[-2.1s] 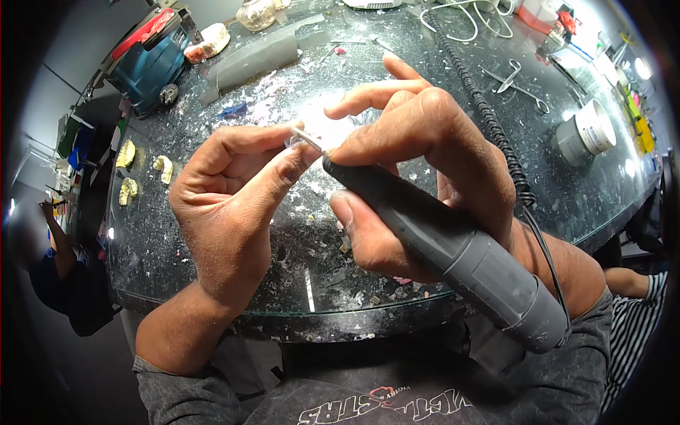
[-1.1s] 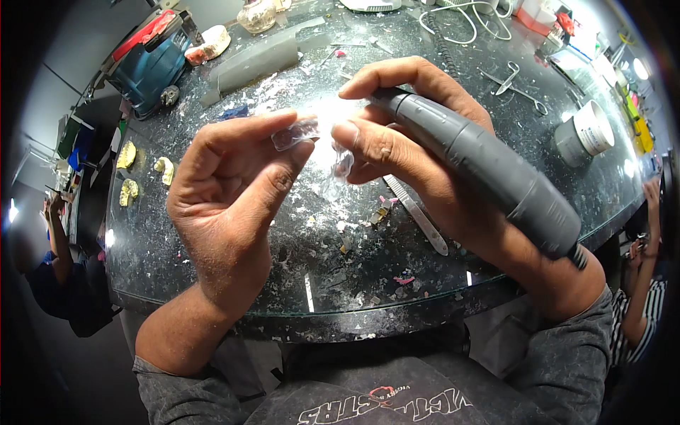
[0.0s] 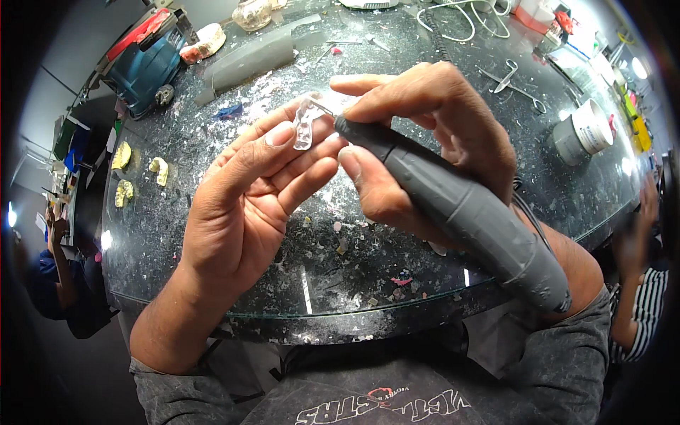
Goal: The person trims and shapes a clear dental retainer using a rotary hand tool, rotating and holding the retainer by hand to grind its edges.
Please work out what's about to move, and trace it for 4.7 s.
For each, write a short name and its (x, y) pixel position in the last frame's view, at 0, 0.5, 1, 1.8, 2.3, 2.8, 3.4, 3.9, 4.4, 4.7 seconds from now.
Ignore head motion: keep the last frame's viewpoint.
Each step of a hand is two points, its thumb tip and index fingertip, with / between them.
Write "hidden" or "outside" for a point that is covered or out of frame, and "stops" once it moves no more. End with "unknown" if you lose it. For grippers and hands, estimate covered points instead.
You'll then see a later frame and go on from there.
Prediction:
clear dental retainer: (309, 115) (312, 124) (312, 123) (307, 115) (311, 126) (311, 126) (314, 125) (320, 165) (326, 150) (313, 140)
gray rotary hand tool: (452, 202) (443, 209) (447, 211) (466, 203) (444, 217) (450, 220) (456, 217) (468, 194) (481, 172) (452, 213)
left hand: (266, 134)/(300, 107) (279, 146)/(303, 110) (285, 145)/(304, 104) (282, 143)/(304, 105) (286, 148)/(307, 110) (292, 147)/(302, 101) (293, 158)/(300, 103) (295, 145)/(330, 134) (292, 146)/(325, 125) (272, 141)/(311, 112)
right hand: (369, 147)/(365, 99) (342, 170)/(355, 122) (346, 171)/(361, 129) (369, 149)/(393, 100) (357, 159)/(351, 124) (349, 183)/(358, 128) (346, 192)/(358, 128) (347, 146)/(346, 88) (356, 137)/(356, 71) (346, 176)/(356, 119)

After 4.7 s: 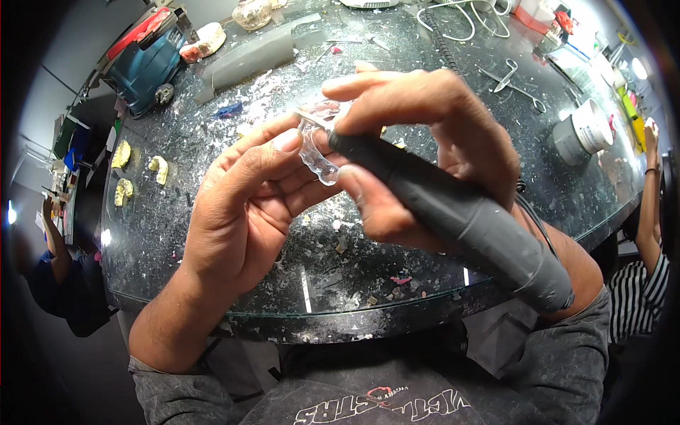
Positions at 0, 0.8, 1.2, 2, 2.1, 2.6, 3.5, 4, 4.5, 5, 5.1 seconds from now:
gray rotary hand tool: (452, 210) (461, 212) (462, 208) (463, 205) (465, 205) (462, 212) (475, 203) (461, 213) (467, 204) (456, 209) (457, 209)
left hand: (272, 139)/(311, 110) (279, 151)/(311, 107) (280, 144)/(312, 108) (290, 156)/(306, 99) (293, 157)/(303, 96) (294, 152)/(305, 102) (302, 163)/(303, 103) (301, 167)/(298, 106) (296, 165)/(298, 100) stops
right hand: (345, 173)/(356, 117) (352, 175)/(368, 131) (342, 179)/(367, 131) (345, 174)/(364, 126) (343, 178)/(363, 129) (350, 176)/(366, 128) (362, 158)/(391, 118) (344, 180)/(374, 127) (355, 153)/(382, 106) (348, 166)/(372, 112) (348, 170)/(368, 119)

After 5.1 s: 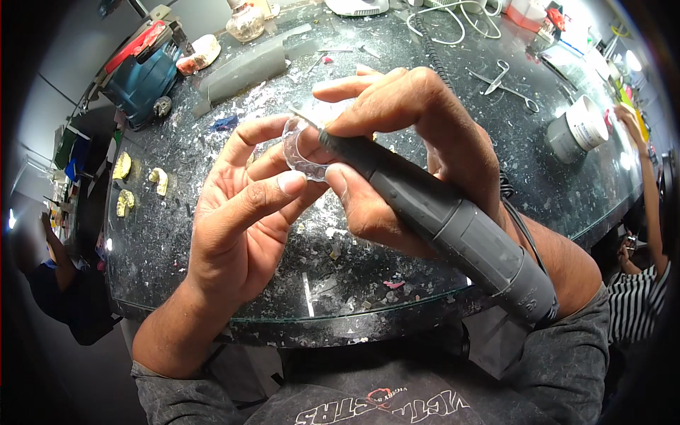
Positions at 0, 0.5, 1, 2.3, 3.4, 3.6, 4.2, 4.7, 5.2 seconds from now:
clear dental retainer: (297, 143) (295, 145) (296, 145) (273, 201) (284, 143) (279, 142) (303, 167) (291, 163) (272, 122)
gray rotary hand tool: (441, 216) (443, 224) (443, 217) hidden hidden hidden hidden (477, 159) (481, 168)
left hand: (286, 178)/(287, 116) (287, 177)/(286, 117) (287, 181)/(288, 121) (236, 237)/(292, 127) (203, 160)/(300, 114) (206, 153)/(300, 111) (277, 188)/(327, 126) (288, 216)/(311, 153) (258, 144)/(281, 122)

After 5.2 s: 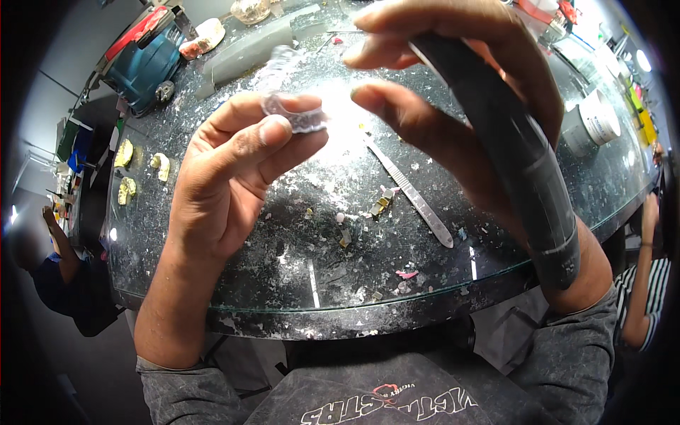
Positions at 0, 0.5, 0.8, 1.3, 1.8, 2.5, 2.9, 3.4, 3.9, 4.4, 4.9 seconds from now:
clear dental retainer: (279, 98) (276, 117) (279, 113) (263, 109) (267, 105) (267, 118) (266, 128) (271, 115) (268, 108) (274, 106) (279, 107)
gray rotary hand tool: (515, 149) (450, 200) (457, 195) (463, 196) (470, 200) (472, 207) (460, 214) (465, 219) (472, 209) (469, 216) (476, 214)
left hand: (264, 120)/(289, 98) (305, 164)/(275, 47) (301, 154)/(272, 59) (275, 130)/(216, 55) (265, 135)/(204, 73) (266, 143)/(205, 98) (276, 142)/(217, 108) (274, 146)/(223, 106) (287, 148)/(244, 92) (280, 146)/(250, 94) (280, 149)/(255, 110)
right hand: (333, 114)/(355, 17) (355, 151)/(346, 123) (351, 152)/(338, 101) (367, 170)/(358, 110) (353, 183)/(367, 118) (353, 189)/(363, 137) (346, 192)/(356, 146) (355, 202)/(348, 157) (356, 173)/(375, 127) (343, 171)/(362, 126) (355, 188)/(367, 143)

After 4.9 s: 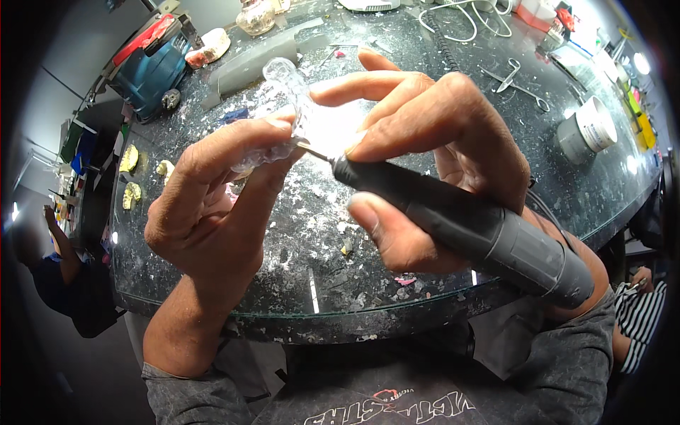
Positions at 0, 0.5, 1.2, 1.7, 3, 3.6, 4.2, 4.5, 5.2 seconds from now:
clear dental retainer: (287, 122) (283, 117) (279, 118) (312, 139) (315, 135) (320, 151) (315, 144) stops
gray rotary hand tool: (467, 223) (454, 236) (440, 252) (499, 157) (488, 170) (461, 209) (453, 246) (458, 242) (460, 239)
left hand: (287, 161)/(264, 125) (282, 157)/(265, 115) (291, 165)/(278, 122) (315, 178)/(303, 133) (315, 145)/(317, 107) (301, 171)/(332, 111) (306, 170)/(312, 116) (305, 172)/(310, 115) (314, 176)/(309, 118)
right hand: (357, 199)/(368, 160) (369, 205)/(359, 177) (338, 232)/(338, 192) (372, 110)/(360, 60) (360, 147)/(367, 66) (377, 217)/(370, 110) (350, 210)/(364, 164) (360, 225)/(373, 169) (371, 203)/(377, 153)

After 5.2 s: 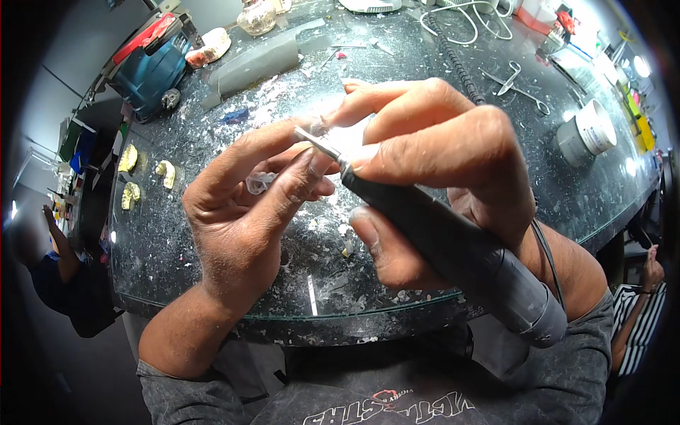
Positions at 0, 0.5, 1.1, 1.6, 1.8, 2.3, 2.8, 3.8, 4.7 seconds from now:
clear dental retainer: (313, 143) (300, 146) (337, 130) (327, 158) (314, 155) (308, 158) (308, 172) (314, 153) (319, 140)
gray rotary hand tool: (457, 244) (472, 174) (486, 159) (482, 158) (477, 171) (467, 192) (462, 201) (479, 181) (479, 185)
left hand: (312, 179)/(307, 121) (325, 147)/(327, 135) (313, 141)/(327, 138) (314, 144)/(342, 135) (293, 139)/(328, 110) (289, 135)/(320, 101) (295, 145)/(320, 103) (287, 160)/(319, 91) (288, 149)/(319, 106)
right hand: (368, 207)/(374, 158) (357, 143)/(353, 86) (369, 119)/(375, 61) (354, 140)/(350, 95) (362, 142)/(370, 93) (375, 154)/(381, 101) (368, 144)/(370, 93) (381, 115)/(376, 66) (342, 79)/(346, 25)

